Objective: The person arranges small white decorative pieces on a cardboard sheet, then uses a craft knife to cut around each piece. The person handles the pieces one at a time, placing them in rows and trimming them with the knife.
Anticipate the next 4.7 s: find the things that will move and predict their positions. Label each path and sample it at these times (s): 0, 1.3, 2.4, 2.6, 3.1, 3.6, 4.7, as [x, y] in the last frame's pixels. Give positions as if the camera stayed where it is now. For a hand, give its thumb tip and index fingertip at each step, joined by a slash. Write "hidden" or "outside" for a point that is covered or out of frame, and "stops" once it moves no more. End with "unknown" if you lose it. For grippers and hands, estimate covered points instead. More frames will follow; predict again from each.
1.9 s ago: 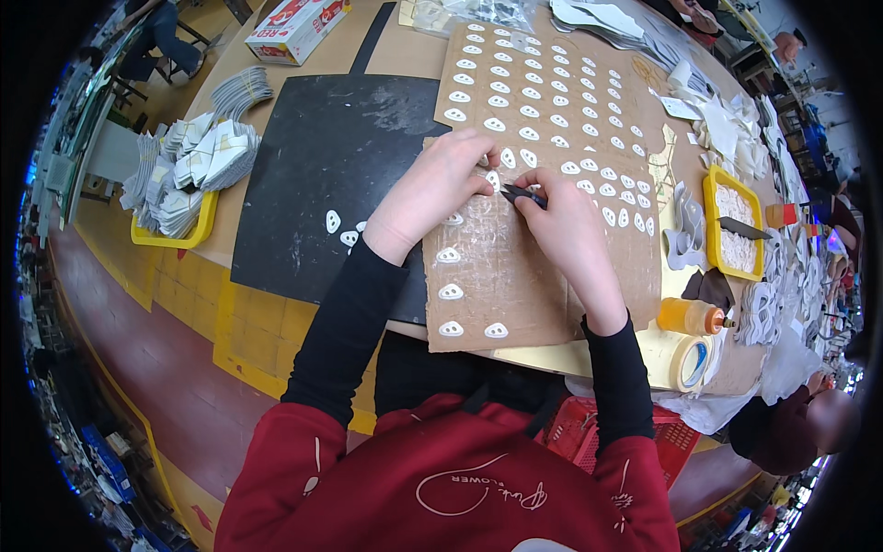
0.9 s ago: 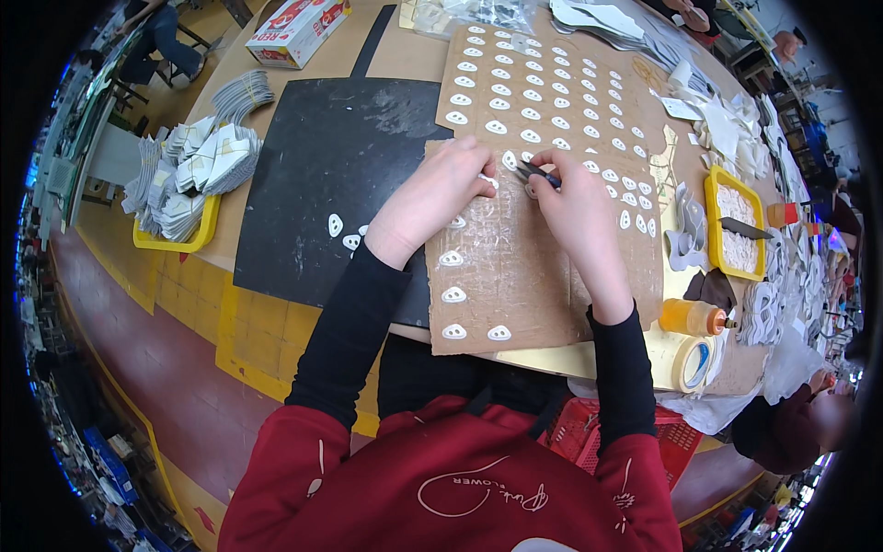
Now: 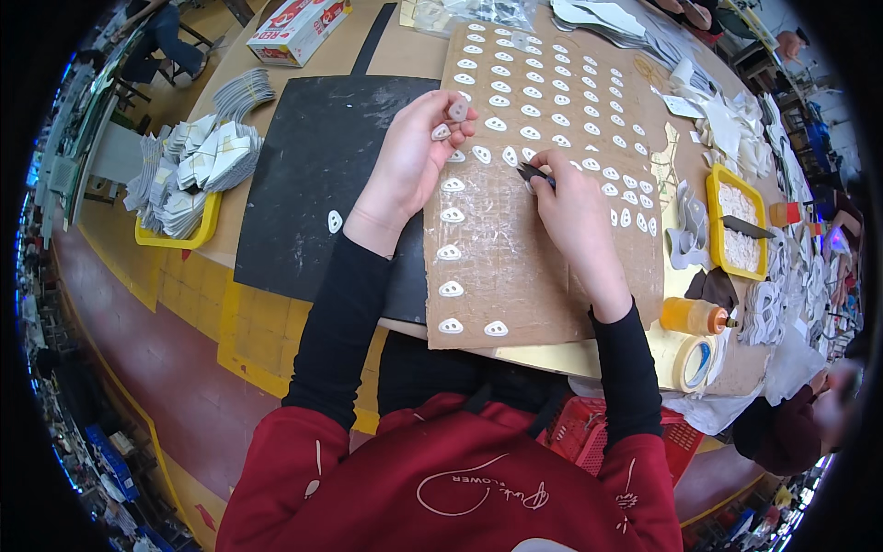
black thread snips: [535, 174] [525, 169] [509, 169] [515, 171] [648, 303] [624, 366] [617, 319]
white two-hole piece: [458, 109] hidden hidden [362, 162] [358, 188] stops
white two-hole piece: [509, 156] hidden hidden [361, 150] [329, 170] [342, 193] [342, 193]
left hand: [446, 92]/[465, 102] [488, 130]/[483, 128] [382, 87]/[396, 92] [331, 107]/[358, 121] [279, 131]/[342, 116] [317, 127]/[327, 104] [325, 186]/[302, 126]
right hand: [537, 178]/[539, 167] [523, 171]/[527, 164] [515, 177]/[523, 173] [517, 175]/[517, 160] [635, 306]/[644, 287] [620, 371]/[624, 354] [606, 319]/[612, 298]

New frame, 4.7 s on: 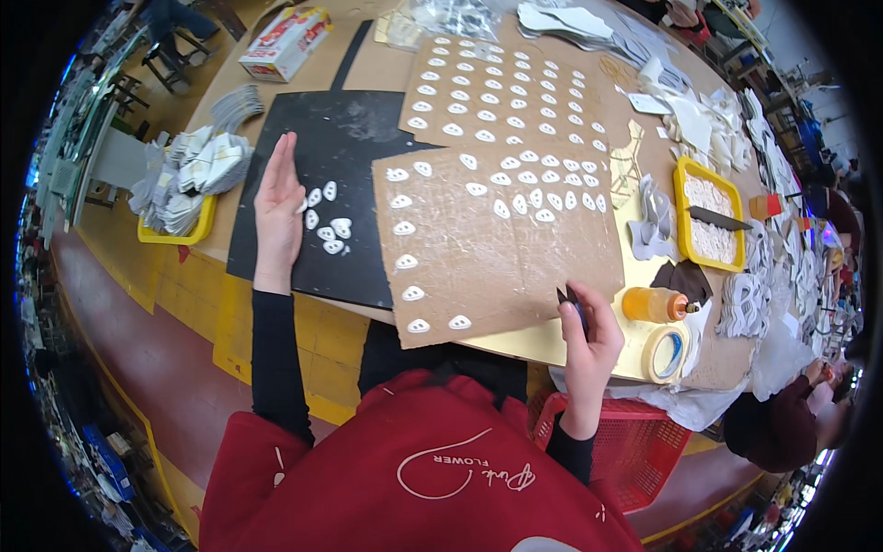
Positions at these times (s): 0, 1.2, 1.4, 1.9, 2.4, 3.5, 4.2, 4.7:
black thread snips: [573, 306] [565, 238] [569, 240] [572, 274] [568, 276] [590, 273] [576, 264] [575, 264]
brown cardboard sheet: [499, 240] [493, 232] [494, 233] [501, 264] stops
white two-hole piece: [545, 215] [545, 215] [545, 215] [545, 215] [545, 215] hidden [545, 235] hidden
white two-hole piece: [555, 201] [555, 201] [555, 201] [555, 201] [555, 201] [555, 201] [555, 201] [559, 238]
left hand: [306, 189]/[286, 136] [297, 175]/[303, 171] [353, 182]/[354, 164] [377, 213]/[372, 184] [492, 298]/[508, 274] [547, 253]/[547, 240] [548, 244]/[548, 231] [549, 248]/[559, 230]
right hand: [561, 306]/[567, 286] [561, 239]/[563, 224] [563, 239]/[565, 224] [566, 273]/[570, 261] [562, 274]/[568, 263] [580, 271]/[587, 258] [571, 263]/[577, 252] [567, 261]/[573, 252]

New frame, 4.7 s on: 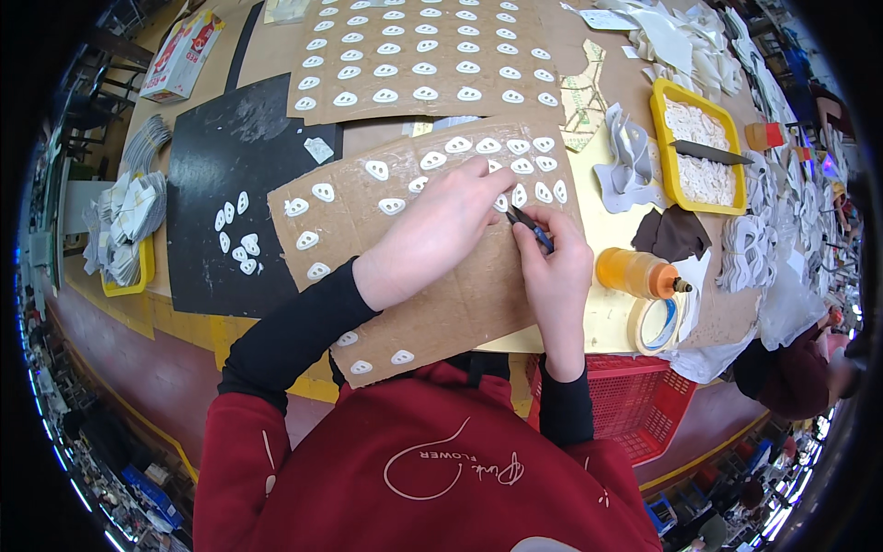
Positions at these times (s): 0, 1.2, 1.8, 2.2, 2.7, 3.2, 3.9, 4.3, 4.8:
black thread snips: [531, 228] [545, 224] [544, 225] [560, 226] [574, 225] [613, 249] [477, 244] [475, 241] [482, 242]
white two-hole piece: [501, 203] [459, 173] hidden hidden hidden hidden hidden hidden hidden
white two-hole piece: [519, 195] [519, 195] [519, 192] [435, 155] [278, 107] hidden hidden hidden hidden
left hand: [493, 214]/[503, 191] [497, 183]/[475, 188] [506, 195]/[507, 182] [505, 188]/[503, 180] [285, 115]/[294, 122] [229, 198]/[236, 174] [411, 230]/[419, 210] [433, 238]/[435, 210] [433, 235]/[436, 209]
right hand: [520, 226]/[527, 213] [534, 220]/[543, 210] [532, 219]/[539, 209] [547, 223]/[553, 212] [565, 226]/[571, 212] [601, 248]/[614, 233] [468, 245]/[473, 227] [465, 243]/[472, 226] [473, 241]/[479, 225]

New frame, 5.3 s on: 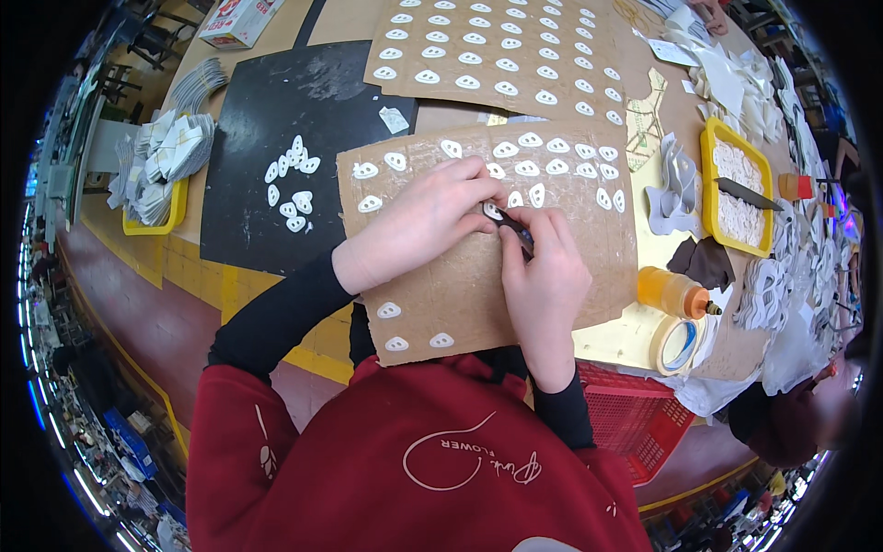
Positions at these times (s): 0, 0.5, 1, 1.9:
black thread snips: [515, 228] [546, 232] stops
white two-hole piece: [493, 211] [483, 183] [471, 151] hidden
left hand: [491, 224]/[497, 202] [499, 207]/[495, 194] [473, 153]/[479, 164] [517, 212]/[512, 188]
right hand: [511, 230]/[515, 216] [540, 228]/[544, 216] [542, 231]/[547, 217] [546, 219]/[544, 210]

